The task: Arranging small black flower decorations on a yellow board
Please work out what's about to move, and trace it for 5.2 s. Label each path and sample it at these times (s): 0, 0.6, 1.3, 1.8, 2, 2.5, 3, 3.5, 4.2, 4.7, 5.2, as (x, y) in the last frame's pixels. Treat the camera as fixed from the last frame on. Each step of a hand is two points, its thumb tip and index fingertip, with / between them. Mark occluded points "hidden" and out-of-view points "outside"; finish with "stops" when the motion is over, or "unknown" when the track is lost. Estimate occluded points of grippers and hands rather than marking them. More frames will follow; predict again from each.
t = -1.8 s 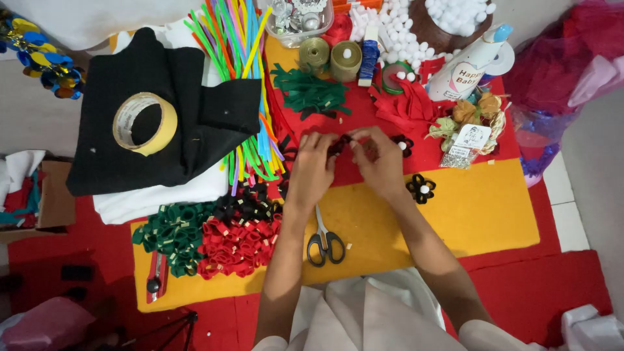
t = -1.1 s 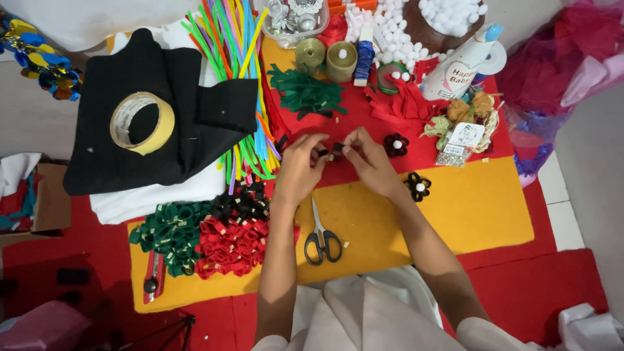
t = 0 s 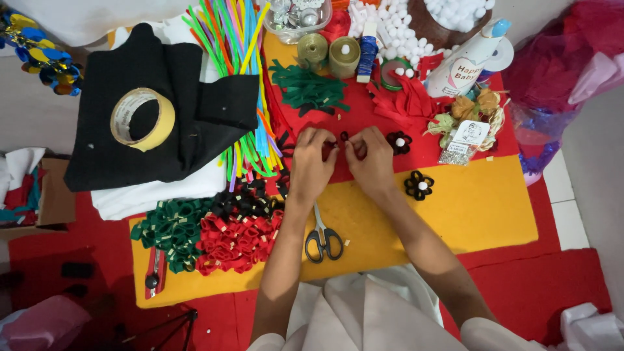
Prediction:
black felt loop: hidden hidden hidden hidden hidden hidden hidden hidden hidden (315, 154) (336, 138)
left hand: (335, 150)/(333, 139) (335, 150)/(333, 149) (323, 146)/(331, 134) (332, 154)/(332, 138) (332, 153)/(333, 140) (332, 153)/(333, 137) (332, 152)/(334, 136) (329, 147)/(328, 137) (262, 195)/(252, 195) (314, 159)/(313, 144) (335, 142)/(333, 130)
right hand: (348, 141)/(352, 143) (344, 147)/(344, 147) (336, 153)/(340, 152) (347, 147)/(336, 136) (344, 145)/(337, 137) (348, 147)/(342, 138) (348, 144)/(341, 139) (354, 139)/(364, 110) (353, 139)/(359, 119) (338, 156)/(342, 141) (344, 142)/(345, 138)

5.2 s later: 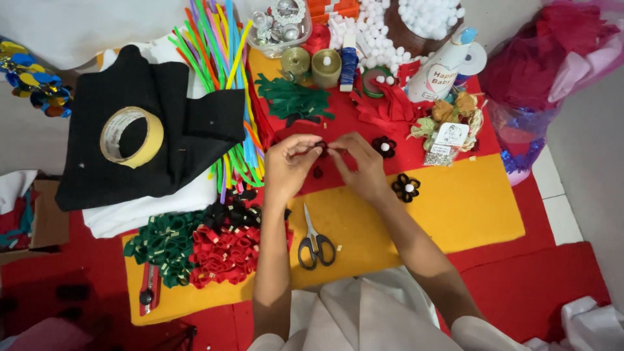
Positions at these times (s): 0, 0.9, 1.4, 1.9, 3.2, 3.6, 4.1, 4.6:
black felt loop: (321, 146) (310, 164) (288, 152) (286, 146) stops
left hand: (321, 150)/(318, 139) (307, 173)/(299, 161) (291, 160)/(290, 142) (322, 171)/(315, 147) (277, 180)/(283, 177) (259, 206)/(258, 198) (283, 186)/(263, 187) (261, 206)/(262, 199)
right hand: (329, 149)/(329, 146) (319, 163)/(323, 163) (322, 163)/(326, 162) (333, 161)/(333, 149) (347, 141)/(337, 131) (343, 142)/(335, 135) (339, 143)/(332, 138) (336, 145)/(329, 142)

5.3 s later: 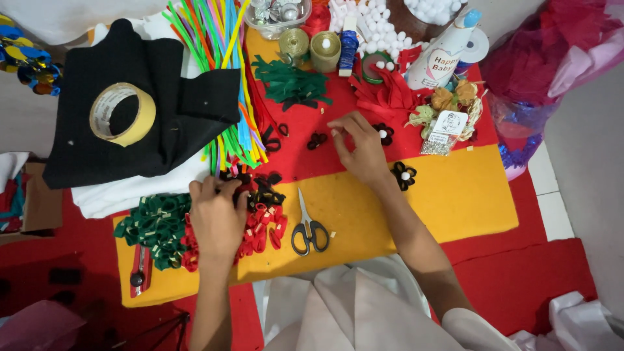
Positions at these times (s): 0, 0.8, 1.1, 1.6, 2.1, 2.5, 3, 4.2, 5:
black felt loop: hidden (300, 144) (318, 135) (323, 136) (323, 140) (325, 141) (325, 141) hidden (325, 145)
left hand: (245, 194)/(238, 185) (296, 149)/(292, 142) (314, 139)/(311, 133) (309, 145)/(299, 124) (316, 148)/(314, 125) (315, 145)/(316, 126) (316, 143)/(317, 128) (308, 142)/(319, 128) (306, 139)/(307, 121)
right hand: (334, 130)/(326, 125) (324, 142)/(320, 126) (326, 138)/(320, 123) (333, 142)/(332, 132) (333, 147)/(330, 139) (340, 145)/(338, 139) (336, 145)/(333, 140) (340, 140)/(322, 131) (350, 128)/(334, 114)

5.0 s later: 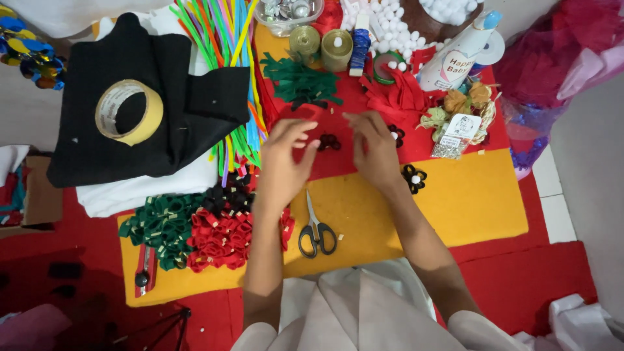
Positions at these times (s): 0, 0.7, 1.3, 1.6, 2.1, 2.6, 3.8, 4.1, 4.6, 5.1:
black felt loop: hidden hidden (228, 199) (270, 168) (328, 139) (333, 142) (327, 148) hidden hidden hidden
black felt loop: hidden hidden hidden (276, 179) (289, 201) (300, 220) stops
left hand: (315, 143)/(317, 125) (239, 195)/(236, 184) (240, 191)/(237, 189) (265, 173)/(261, 163) (323, 141)/(321, 137) (317, 165)/(313, 157) (312, 157)/(319, 132) (317, 161)/(318, 133) (327, 163)/(319, 127) (325, 160)/(323, 131)
right hand: (359, 132)/(343, 117) (363, 127)/(348, 120) (360, 128)/(347, 122) (337, 143)/(331, 131) (336, 142)/(337, 134) (341, 144)/(342, 139) (331, 150)/(338, 154) (332, 148)/(338, 153) (347, 151)/(336, 128) (341, 150)/(331, 134)

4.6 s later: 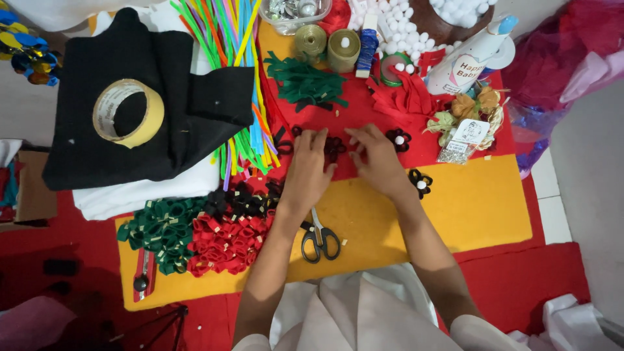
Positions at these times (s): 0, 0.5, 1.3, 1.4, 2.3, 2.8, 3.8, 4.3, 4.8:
white pom-pom: hidden hidden hidden hidden hidden hidden (365, 98) (336, 144) (334, 147)
left hand: (334, 167)/(327, 130) (332, 163)/(330, 134) (331, 161)/(332, 134) (330, 163)/(329, 133) (322, 160)/(324, 132) (286, 127)/(299, 121) (290, 128)/(297, 123) (298, 131)/(305, 125) (308, 134)/(313, 128)
right hand: (354, 154)/(343, 131) (348, 153)/(339, 137) (347, 153)/(338, 137) (348, 153)/(340, 136) (347, 159)/(342, 132) (412, 55)/(405, 38) (370, 106)/(358, 89) (338, 148)/(334, 142) (340, 149)/(336, 141)

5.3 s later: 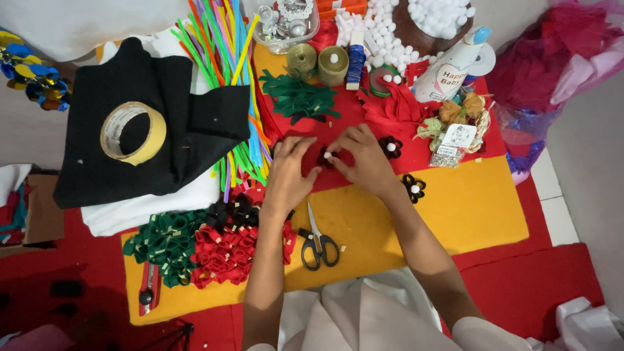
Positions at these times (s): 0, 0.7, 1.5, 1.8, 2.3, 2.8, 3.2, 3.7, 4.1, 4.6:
white pom-pom: hidden hidden hidden (342, 133) (327, 157) (328, 156) (327, 156) (328, 155) (328, 156) hidden
left hand: (318, 168)/(316, 138) (330, 170)/(320, 140) (330, 169)/(321, 145) (325, 172)/(317, 141) (297, 150)/(310, 132) (299, 150)/(310, 135) (298, 151)/(310, 134) (297, 152)/(310, 135) (288, 144)/(302, 131) (285, 142)/(296, 131)
right hand: (331, 157)/(329, 151) (408, 48)/(408, 35) (396, 50)/(388, 40) (346, 139)/(335, 127) (329, 162)/(321, 143) (331, 161)/(326, 153) (329, 153)/(325, 151) (329, 149)/(323, 145) (341, 166)/(338, 138) (317, 163)/(327, 148)

